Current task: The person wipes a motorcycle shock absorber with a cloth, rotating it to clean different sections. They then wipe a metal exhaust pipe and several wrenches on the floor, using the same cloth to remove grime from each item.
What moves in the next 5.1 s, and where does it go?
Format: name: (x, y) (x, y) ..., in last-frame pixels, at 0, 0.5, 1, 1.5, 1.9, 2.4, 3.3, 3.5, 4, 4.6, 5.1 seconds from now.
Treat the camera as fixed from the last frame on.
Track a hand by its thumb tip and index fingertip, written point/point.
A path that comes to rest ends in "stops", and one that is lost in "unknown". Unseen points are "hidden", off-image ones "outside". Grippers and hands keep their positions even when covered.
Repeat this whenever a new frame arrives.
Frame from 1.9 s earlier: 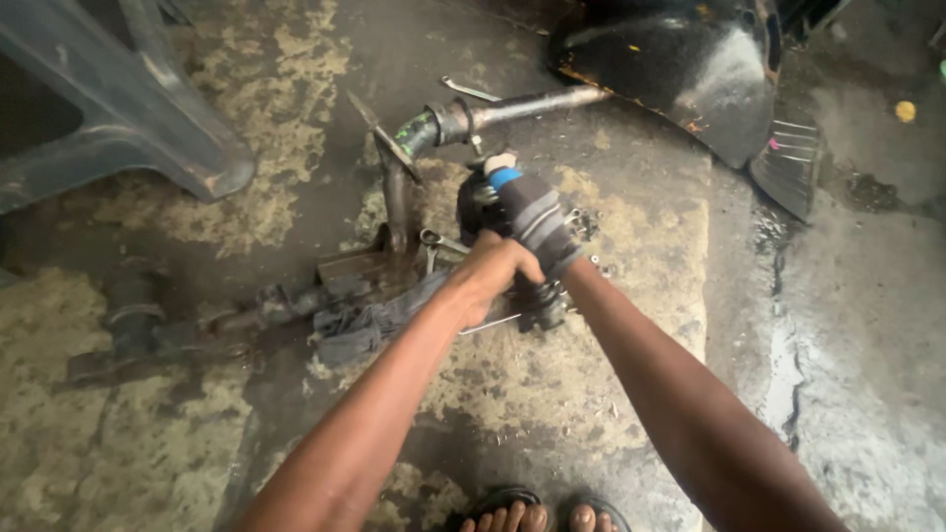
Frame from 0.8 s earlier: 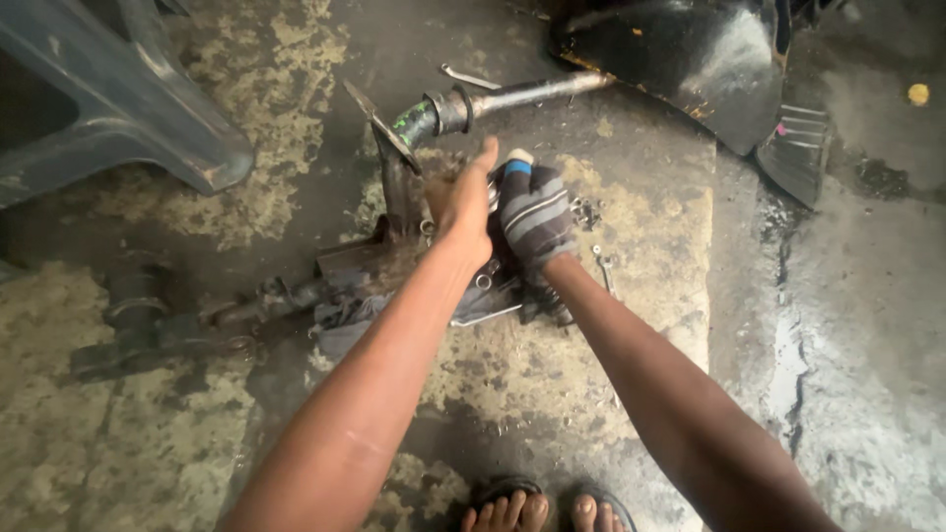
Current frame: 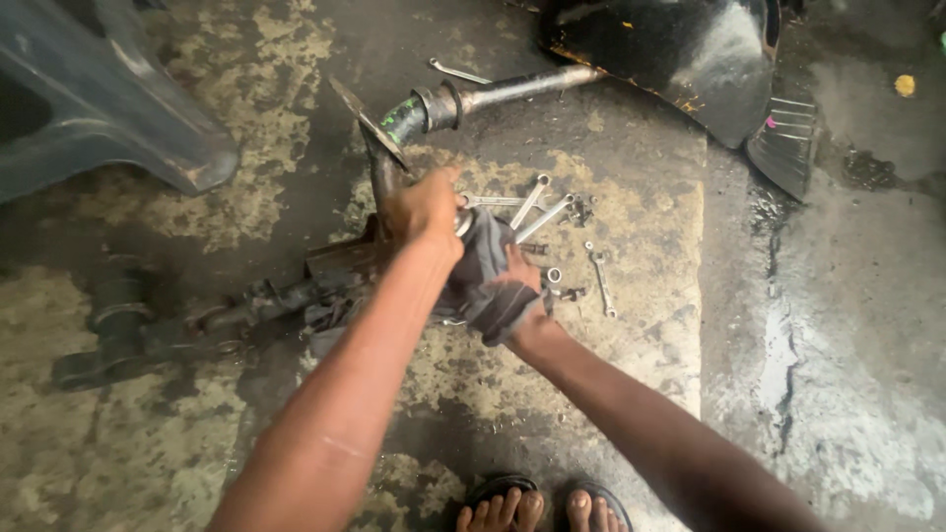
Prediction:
black coil-spring shock absorber: (491, 254) (514, 262) (497, 263) (487, 249) (502, 264) (492, 265) (438, 217) (441, 225) (449, 221) (428, 222) (426, 222)
striped grey sock rag with blue band: (494, 281) (525, 305) (506, 261) (494, 236) (503, 295) (506, 270) (457, 294) (460, 311) (461, 280) (582, 166) (472, 278)
left hand: (458, 177)/(413, 160) (508, 192)/(504, 188) (485, 182)/(477, 187) (465, 166)/(449, 168) (511, 190)/(498, 195) (484, 177)/(470, 179) (351, 113)/(344, 130) (357, 121)/(340, 137) (353, 131)/(343, 151) (303, 149)/(292, 167) (299, 157)/(294, 172)
right hand: (466, 285)/(487, 248) (505, 264)/(484, 251) (469, 277)/(471, 262) (448, 249)/(482, 234) (504, 254)/(484, 237) (476, 297)/(473, 271) (494, 267)/(475, 266) (488, 272)/(495, 277) (505, 277)/(489, 259) (601, 169)/(597, 138) (513, 266)/(521, 214)

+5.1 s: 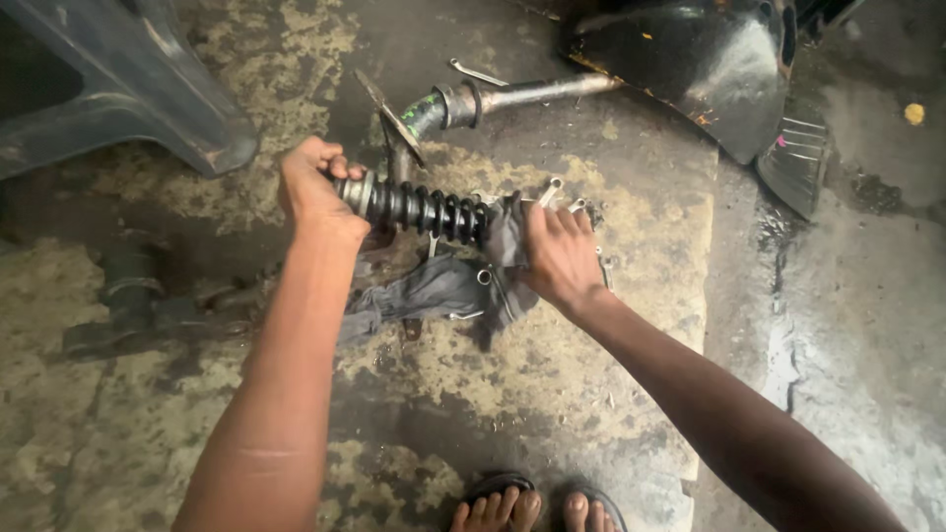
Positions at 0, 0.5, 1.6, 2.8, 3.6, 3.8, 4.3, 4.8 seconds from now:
black coil-spring shock absorber: (443, 216) (440, 212) (381, 228) (470, 233) (460, 236) (457, 242) (456, 241) (473, 237)
striped grey sock rag with blue band: (508, 259) (529, 244) (628, 242) stops
plain grey cloth: (421, 293) (421, 293) (421, 293) (527, 186) (582, 168) (562, 195) (491, 223) (483, 260)
left hand: (325, 144)/(320, 159) (317, 146)/(310, 164) (243, 153)/(240, 166) (421, 133)/(414, 147) (401, 142)/(390, 154) (395, 144)/(385, 159) (404, 142)/(389, 158) (449, 162)/(440, 167)
right hand: (526, 263)/(537, 212) (546, 222)/(552, 217) (471, 276)/(500, 280) (545, 139)/(534, 151) (581, 129)/(565, 119) (569, 166)/(552, 167) (509, 260)/(478, 200) (456, 256)/(427, 219)

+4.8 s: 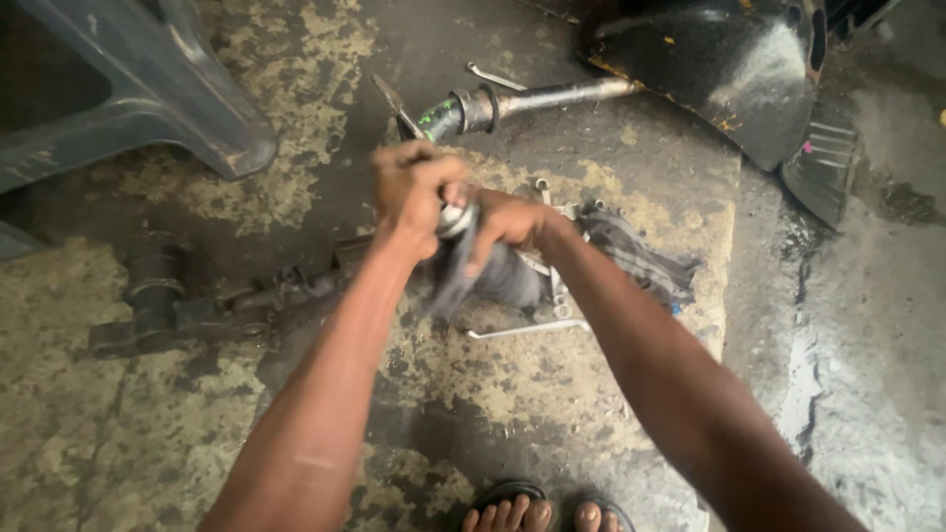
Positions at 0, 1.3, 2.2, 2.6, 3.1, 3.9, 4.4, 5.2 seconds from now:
black coil-spring shock absorber: (480, 248) (457, 233) (447, 227) (451, 227) (463, 183) (446, 212) (421, 200) (412, 186)
plain grey cloth: (488, 273) (471, 260) (447, 269) (479, 285) (506, 268) (553, 226) (468, 285) (503, 236)
left hand: (457, 173)/(448, 178) (397, 146)/(386, 160) (357, 148)/(348, 164) (371, 128)/(364, 146) (505, 235)/(494, 240) (444, 187)/(437, 169) (401, 168)/(396, 175) (390, 147)/(389, 155)
right hand: (464, 265)/(437, 227) (481, 282)/(490, 231) (505, 285)/(505, 225) (514, 303)/(488, 245) (511, 267)/(506, 218) (597, 221)/(576, 221) (513, 266)/(514, 207) (517, 252)/(529, 236)

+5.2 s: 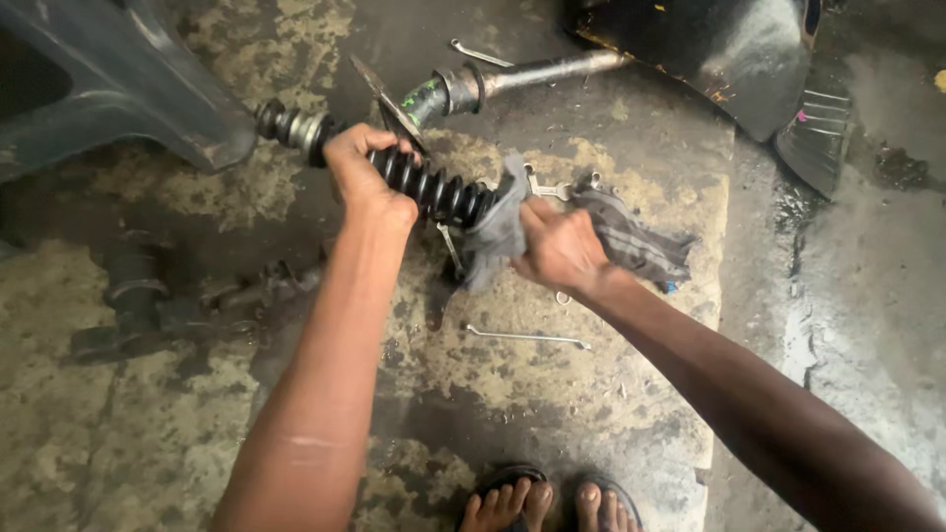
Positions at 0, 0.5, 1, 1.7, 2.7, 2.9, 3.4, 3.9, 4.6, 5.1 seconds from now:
black coil-spring shock absorber: (402, 174) (389, 170) (372, 172) (353, 198) (395, 195) (373, 191) (385, 192) (380, 202) (387, 200) (394, 204)
plain grey cloth: (497, 225) (601, 179) (503, 243) (608, 204) (502, 236) (611, 174) (471, 236) (569, 181) (539, 188) (553, 181)
left hand: (377, 134)/(377, 143) (361, 141)/(356, 134) (360, 148)/(350, 134) (305, 170)/(305, 170) (344, 170)/(348, 172) (311, 173)/(315, 171) (334, 169)/(335, 170) (324, 175)/(329, 178) (320, 181)/(330, 184) (332, 184)/(338, 186)
right hand: (511, 240)/(523, 224) (631, 148)/(628, 145) (503, 187)/(501, 195) (622, 149)/(602, 172) (548, 163)/(543, 173) (624, 153)/(604, 167) (515, 192)/(501, 188) (589, 210)/(562, 156) (550, 200)/(541, 172) (569, 209)/(544, 183)

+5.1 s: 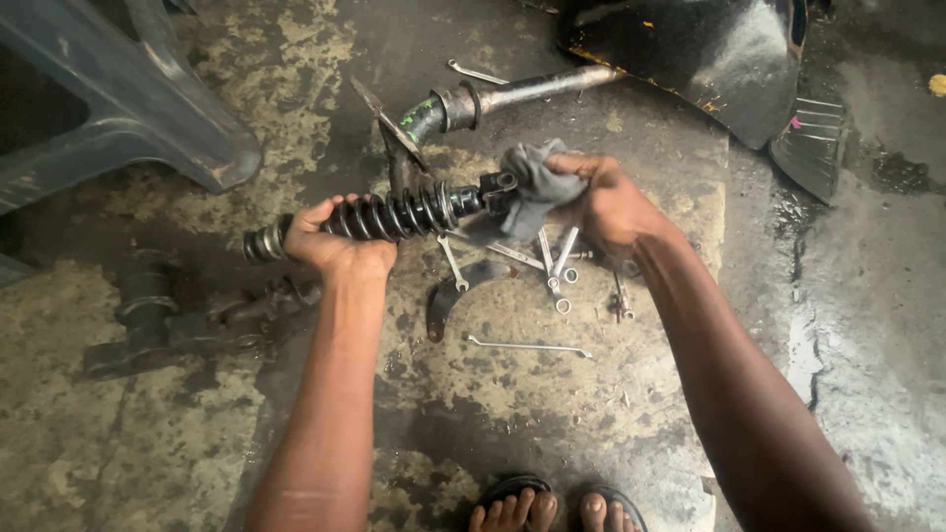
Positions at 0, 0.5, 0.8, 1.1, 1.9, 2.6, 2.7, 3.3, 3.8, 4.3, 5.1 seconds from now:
black coil-spring shock absorber: (384, 216) (385, 207) (374, 208) (378, 208) (392, 215) (387, 187) (398, 187) (397, 208) (396, 193) (388, 204) (397, 220)
plain grey cloth: (535, 186) (510, 175) (494, 225) (516, 158) (512, 208) (528, 171) (529, 177) (513, 203) (514, 178) (514, 179) (512, 216)
left hand: (322, 199)/(328, 202) (323, 199)/(329, 199) (331, 190)/(328, 188) (323, 187)/(325, 191) (333, 201)/(335, 204) (345, 171)/(354, 180) (352, 161)/(366, 176) (362, 177)/(372, 184) (359, 154)/(366, 163) (352, 170)/(362, 178) (355, 185)/(358, 200)
right hand: (552, 212)/(527, 189) (502, 193)/(495, 193) (511, 203)/(518, 196) (538, 191)/(530, 183) (523, 207)/(513, 198) (534, 186)/(520, 181) (532, 192)/(522, 182) (521, 203)/(512, 196) (515, 194)/(508, 171) (532, 227)/(521, 190) (531, 206)/(527, 198)

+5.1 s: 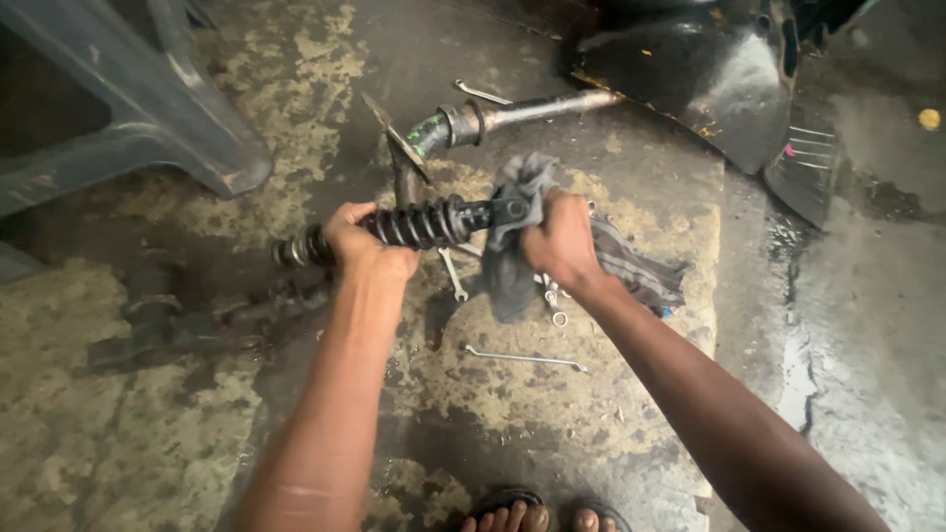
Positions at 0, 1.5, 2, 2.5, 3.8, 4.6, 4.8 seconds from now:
black coil-spring shock absorber: (405, 229) (407, 222) (440, 209) (452, 179) (450, 202) (520, 190) (517, 201)
plain grey cloth: (516, 229) (538, 204) (507, 274) (509, 187) (576, 170) (494, 191) (503, 181)
left hand: (366, 195)/(368, 209) (401, 195)/(400, 192) (456, 215)/(453, 193) (466, 154)/(461, 154) (489, 257)/(464, 227) (489, 259)/(456, 198) (469, 263)/(434, 232)
right hand: (534, 219)/(531, 212) (554, 249)/(526, 201) (499, 270)/(494, 258) (501, 251)/(514, 217) (570, 209)/(561, 179) (495, 260)/(465, 188) (543, 254)/(513, 226)

